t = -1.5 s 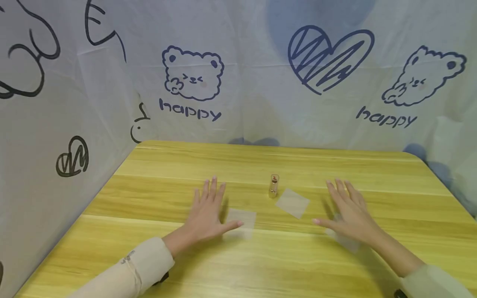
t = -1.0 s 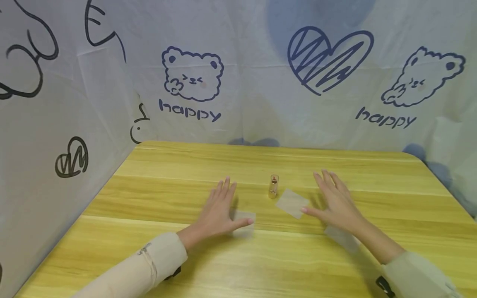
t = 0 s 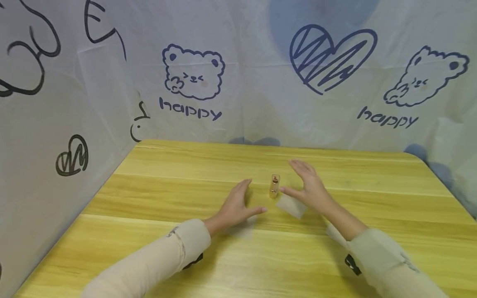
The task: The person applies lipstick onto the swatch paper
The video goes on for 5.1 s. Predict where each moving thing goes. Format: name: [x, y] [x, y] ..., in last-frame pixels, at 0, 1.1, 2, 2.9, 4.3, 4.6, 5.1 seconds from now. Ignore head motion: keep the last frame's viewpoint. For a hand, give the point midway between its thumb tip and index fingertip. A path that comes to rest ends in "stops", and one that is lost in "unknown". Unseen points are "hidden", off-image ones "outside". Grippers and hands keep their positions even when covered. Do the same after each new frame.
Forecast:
metallic lipstick tube: [274, 190] [274, 190] [271, 190] [269, 190] [264, 203] [264, 207] [264, 209]
clear lipstick cap: [275, 180] [276, 181] [277, 181] [279, 181] [279, 203] [278, 208] [277, 211]
left hand: [257, 191] [270, 189] [271, 190] [269, 190] [261, 204] [262, 206] [261, 209]
right hand: [282, 173] [272, 175] [271, 178] [275, 177] [278, 202] [274, 206] [273, 210]

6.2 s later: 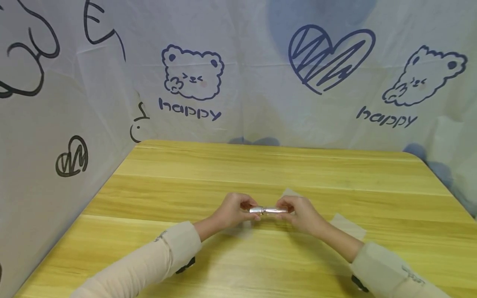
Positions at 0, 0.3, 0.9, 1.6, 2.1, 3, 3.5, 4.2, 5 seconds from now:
clear lipstick cap: [278, 211] [280, 209] [281, 201] [271, 188] stops
left hand: [257, 210] [253, 207] [248, 207] [248, 207] [249, 208] [251, 211] [249, 210] [252, 210] [257, 211]
right hand: [273, 210] [275, 207] [279, 198] [267, 187] [267, 185] [266, 185] [275, 184] [274, 192] [262, 200]

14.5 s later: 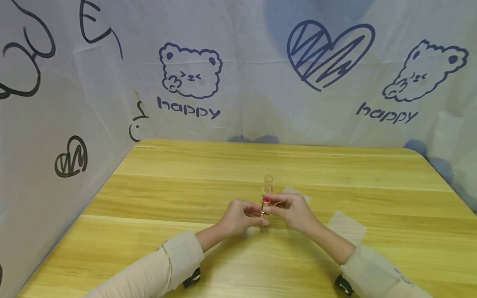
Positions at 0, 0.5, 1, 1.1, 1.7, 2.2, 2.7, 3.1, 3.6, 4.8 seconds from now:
metallic lipstick tube: [265, 211] [265, 211] [263, 212] [263, 212] [264, 210] [263, 210] [264, 208] [262, 208] [263, 199] [226, 192]
left hand: [264, 214] [264, 214] [262, 214] [262, 214] [262, 214] [262, 214] [262, 213] [261, 211] [258, 204] [223, 194]
right hand: [261, 200] [261, 203] [259, 203] [259, 204] [260, 202] [260, 202] [260, 202] [259, 201] [259, 191] [246, 208]

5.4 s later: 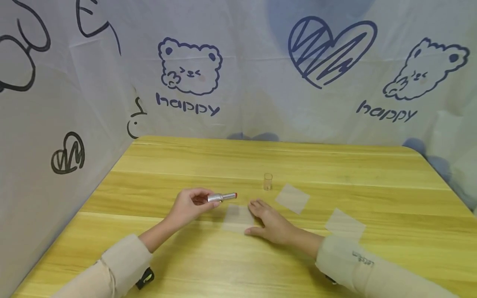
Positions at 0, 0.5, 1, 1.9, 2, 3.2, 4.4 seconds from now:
metallic lipstick tube: [221, 198] [221, 200] [223, 203] [232, 202] [232, 202] [238, 205] [237, 207]
left hand: [217, 198] [217, 201] [218, 200] [231, 200] [232, 200] [239, 202] [239, 204]

